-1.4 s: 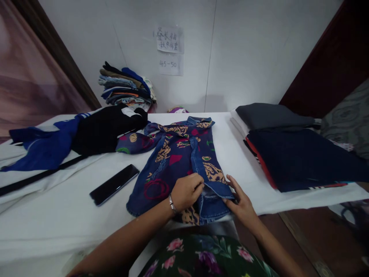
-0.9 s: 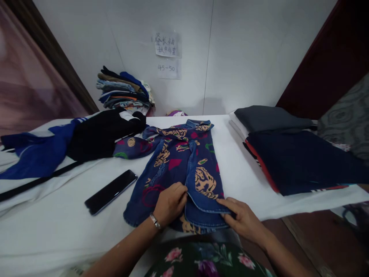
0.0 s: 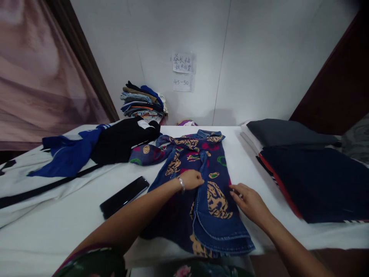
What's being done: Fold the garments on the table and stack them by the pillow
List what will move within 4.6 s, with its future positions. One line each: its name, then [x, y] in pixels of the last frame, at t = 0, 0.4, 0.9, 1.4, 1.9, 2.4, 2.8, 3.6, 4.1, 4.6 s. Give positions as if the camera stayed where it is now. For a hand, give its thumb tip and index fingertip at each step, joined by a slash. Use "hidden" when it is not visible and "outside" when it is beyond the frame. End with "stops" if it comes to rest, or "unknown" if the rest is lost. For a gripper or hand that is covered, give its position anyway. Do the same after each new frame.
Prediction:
navy patterned denim-trim shirt: [191, 178] [195, 175] [191, 172] [190, 171] [190, 168] [191, 168] [193, 170] [193, 172] [196, 177] [195, 177]
left hand: [203, 181]/[200, 185] [203, 153]/[201, 154] [199, 155]/[198, 153] [177, 136]/[177, 136] [164, 139]/[165, 137] [198, 206]/[198, 195] [199, 195]/[202, 184] [217, 223]/[222, 212] [207, 167]/[206, 167] [207, 171]/[202, 172]
right hand: [231, 193]/[226, 189] [197, 196]/[197, 182] [202, 180]/[200, 170] [206, 169]/[207, 161] [219, 134]/[215, 136] [218, 133]/[212, 136] [212, 141]/[212, 139] [214, 146]/[215, 141] [217, 140]/[216, 141] [217, 145]/[216, 141]

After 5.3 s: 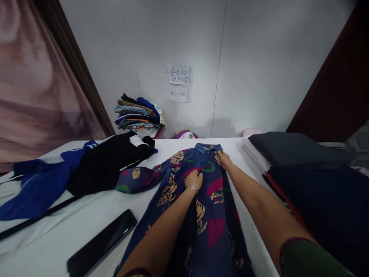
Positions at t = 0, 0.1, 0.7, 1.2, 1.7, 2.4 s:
navy patterned denim-trim shirt: [195, 199] [194, 199] [194, 199] [194, 199] [196, 202] [195, 213]
left hand: [201, 174]/[201, 177] [200, 175]/[200, 178] [200, 176]/[199, 177] [200, 177]/[200, 179] [200, 177]/[201, 178] [204, 226]/[207, 221]

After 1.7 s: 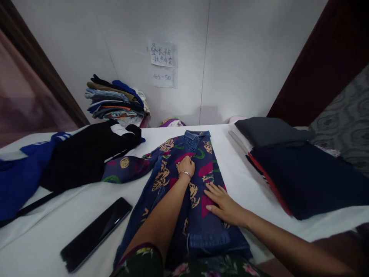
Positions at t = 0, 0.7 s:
navy patterned denim-trim shirt: [188, 185] [188, 193]
left hand: [191, 162]/[191, 163] [196, 203]/[199, 198]
right hand: [207, 208]/[202, 190] [232, 226]/[225, 212]

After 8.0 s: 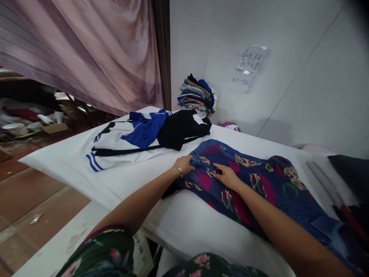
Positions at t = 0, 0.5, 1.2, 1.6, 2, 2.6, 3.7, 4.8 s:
navy patterned denim-trim shirt: [253, 189] [246, 185] [249, 184] [250, 185] [243, 182] [242, 185] [239, 189] [243, 190]
left hand: [193, 168]/[192, 161] [185, 173]/[190, 172] [188, 163]/[191, 156] [202, 168]/[204, 158] [206, 178]/[206, 166] [204, 175]/[205, 166] [224, 187]/[221, 175] [225, 187]/[222, 175]
right hand: [214, 175]/[211, 164] [209, 180]/[206, 175] [207, 162]/[207, 154] [216, 193]/[213, 178] [230, 199]/[227, 183] [339, 264]/[333, 246] [279, 156]/[280, 156] [285, 172]/[283, 183]

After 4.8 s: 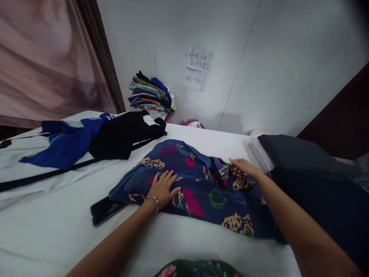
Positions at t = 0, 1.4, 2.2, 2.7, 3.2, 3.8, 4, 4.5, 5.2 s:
navy patterned denim-trim shirt: [199, 185] [201, 184] [199, 185] [198, 183] [195, 180] [199, 192] stops
left hand: [180, 187]/[178, 176] [180, 189]/[178, 177] [177, 146]/[180, 140] [171, 142]/[172, 141] [166, 145]/[167, 144] [152, 173]/[157, 171] [153, 171]/[157, 169] [147, 181]/[154, 176] [143, 182]/[151, 178]
right hand: [228, 158]/[229, 168] [225, 168]/[226, 162] [226, 166]/[228, 161] [229, 159]/[231, 155] unknown

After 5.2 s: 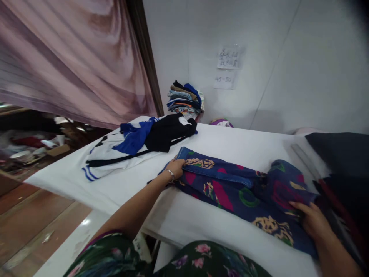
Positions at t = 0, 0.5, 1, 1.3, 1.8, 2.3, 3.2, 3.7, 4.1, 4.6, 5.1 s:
navy patterned denim-trim shirt: [228, 189] [226, 186] [230, 186] [229, 186] [230, 188] [240, 189] [230, 185] [226, 185] [227, 187] stops
left hand: [179, 170]/[185, 168] [201, 175]/[202, 167] [208, 174]/[208, 166] [231, 191]/[233, 170] [247, 188]/[242, 173] [246, 220]/[246, 227] [195, 155]/[192, 159] [192, 157]/[190, 158] [191, 157]/[189, 155] [189, 158]/[189, 155] [211, 163]/[206, 156]
right hand: [288, 202]/[293, 197] [291, 190]/[288, 184] [271, 197]/[267, 203] [253, 219]/[253, 228] [262, 229]/[267, 240] [294, 217]/[279, 198] [287, 182]/[287, 189] [280, 180]/[279, 182] [267, 176]/[262, 170] [242, 185]/[239, 175] [247, 184]/[244, 175]

